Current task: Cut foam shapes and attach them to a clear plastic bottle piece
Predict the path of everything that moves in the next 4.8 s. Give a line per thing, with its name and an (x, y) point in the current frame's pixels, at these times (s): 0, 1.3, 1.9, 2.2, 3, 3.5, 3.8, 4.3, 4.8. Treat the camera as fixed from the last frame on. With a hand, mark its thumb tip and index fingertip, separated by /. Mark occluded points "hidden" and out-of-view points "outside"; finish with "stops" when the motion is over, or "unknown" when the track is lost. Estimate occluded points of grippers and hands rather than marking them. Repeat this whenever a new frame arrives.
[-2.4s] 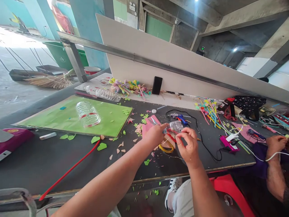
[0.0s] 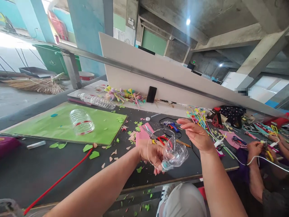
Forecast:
clear plastic bottle top with cap: (174, 155) (171, 158) (172, 142) (172, 141) (175, 139) (176, 139) (174, 139) (175, 141) (166, 127)
thin silver wire: (156, 131) (166, 142) (159, 125) (163, 127) (167, 125) (167, 125) (167, 126) (168, 133) (169, 140)
left hand: (160, 173)/(168, 170) (159, 176)/(166, 173) (165, 160)/(172, 151) (167, 158)/(170, 148) (169, 155)/(170, 131) (169, 153)/(173, 133) (169, 152)/(171, 130) (169, 153)/(173, 133) (163, 142)/(164, 121)
right hand: (186, 132)/(182, 129) (169, 137)/(168, 138) (172, 134)/(171, 134) (172, 134)/(169, 133) (174, 130)/(171, 127) (176, 130)/(175, 121) (175, 130)/(174, 131) (174, 132)/(172, 131) (168, 135)/(164, 130)

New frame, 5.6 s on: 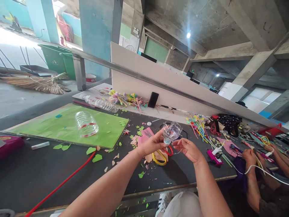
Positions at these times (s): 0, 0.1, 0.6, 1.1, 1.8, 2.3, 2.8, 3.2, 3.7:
clear plastic bottle top with cap: (172, 133) (174, 134) (172, 135) (173, 133) (167, 129) (164, 127) (172, 133) (173, 133) (177, 135)
thin silver wire: (177, 152) (179, 156) (180, 137) (173, 145) (165, 146) (169, 142) (174, 132) (173, 132) (176, 144)
left hand: (168, 146)/(167, 127) (169, 147)/(169, 129) (164, 144)/(168, 129) (167, 143)/(166, 127) (167, 141)/(164, 125) (164, 138)/(160, 123) (170, 146)/(169, 127) (171, 148)/(170, 129) (170, 146)/(172, 134)
right hand: (182, 140)/(180, 144) (188, 139)/(184, 141) (184, 136)/(184, 141) (177, 139)/(174, 144) (163, 153)/(162, 151) (166, 145)/(165, 148) unknown

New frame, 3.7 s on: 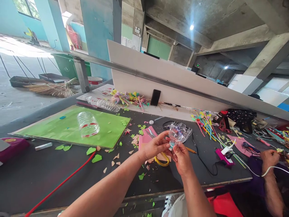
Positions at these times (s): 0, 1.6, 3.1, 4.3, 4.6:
clear plastic bottle top with cap: (179, 134) (170, 138) (172, 151) (174, 152) (177, 149)
thin silver wire: (178, 143) (170, 129) (179, 145) (181, 145) (183, 139)
left hand: (171, 146)/(173, 132) (165, 128)/(168, 122) (166, 139)/(171, 142) (172, 142)/(175, 144) (174, 138)/(176, 139)
right hand: (174, 144)/(169, 139) (169, 147)/(171, 134) (166, 158)/(166, 146) (169, 160)/(168, 154) (173, 159)/(169, 146)

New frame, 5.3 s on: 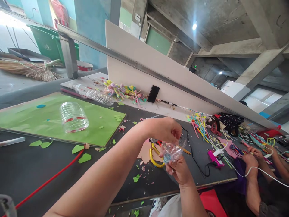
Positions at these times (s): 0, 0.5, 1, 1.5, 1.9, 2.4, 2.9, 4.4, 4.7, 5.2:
clear plastic bottle top with cap: (173, 150) (173, 149) (174, 148) (175, 150) (175, 152) (176, 149) (180, 148) (175, 160) (166, 133) (167, 127)
thin silver wire: (182, 139) (179, 137) (183, 137) (184, 139) (183, 142) (183, 140) (188, 138) (165, 143) (149, 126) (162, 131)
left hand: (176, 144)/(178, 141) (174, 134)/(175, 135) (181, 137)/(185, 135) (183, 137)/(186, 138) (177, 150)/(189, 140) (174, 141)/(187, 138) (183, 138)/(193, 131) (157, 141)/(156, 123) (133, 130)/(133, 122) (162, 131)/(160, 130)
right hand: (171, 161)/(168, 146) (170, 161)/(167, 147) (171, 159)/(167, 148) (174, 161)/(168, 147) (175, 162)/(167, 152) (175, 161)/(166, 147) (180, 160)/(171, 147) (172, 180)/(174, 159) (163, 146)/(169, 134) (167, 137)/(171, 130)

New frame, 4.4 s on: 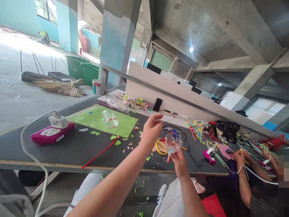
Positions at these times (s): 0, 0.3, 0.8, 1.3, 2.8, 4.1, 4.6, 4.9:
clear plastic bottle top with cap: (173, 143) (167, 129) (168, 126) (171, 128) (167, 130) (172, 133) (183, 133) (181, 142)
thin silver wire: (166, 129) (157, 122) (165, 128) (167, 131) (165, 131) (169, 131) (172, 135) (171, 134)
left hand: (163, 123)/(162, 116) (149, 123)/(149, 119) (165, 127)/(163, 127) (164, 132)/(165, 132) (169, 136)/(167, 128) (169, 139)/(171, 131) (169, 137)/(169, 137) (167, 135)/(168, 136)
right hand: (171, 153)/(172, 143) (165, 136)/(169, 130) (168, 133)/(171, 129) (169, 134)/(170, 131) (167, 138)/(171, 133) (178, 135)/(170, 134) (183, 135)/(178, 133) (184, 141)/(176, 135)

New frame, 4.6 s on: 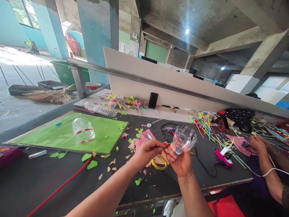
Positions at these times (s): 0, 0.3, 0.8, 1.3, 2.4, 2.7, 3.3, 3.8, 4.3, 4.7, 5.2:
clear plastic bottle top with cap: (184, 139) (182, 157) (169, 158) (164, 153) (161, 156) (160, 159) (165, 147) (172, 135) (172, 135) (174, 135) (174, 137)
thin silver wire: (168, 145) (166, 144) (167, 139) (165, 132) (174, 162) (172, 159) (176, 148) (167, 129) (168, 147) (171, 145) (169, 138)
left hand: (163, 149)/(164, 147) (161, 146)/(163, 147) (159, 147)/(160, 134) (153, 140)/(152, 137) (157, 147)/(157, 147) (157, 147)/(158, 147) (153, 137)/(156, 132) (162, 133)/(162, 140) (168, 142)/(166, 146) (172, 148)/(168, 150) (166, 143)/(166, 145)
right hand: (185, 143)/(177, 140) (188, 155)/(175, 145) (177, 153)/(162, 150) (168, 151)/(158, 149) (168, 151)/(158, 146) (166, 153)/(154, 148) (173, 148)/(164, 142) (178, 141)/(178, 133) (180, 144)/(180, 134) stops

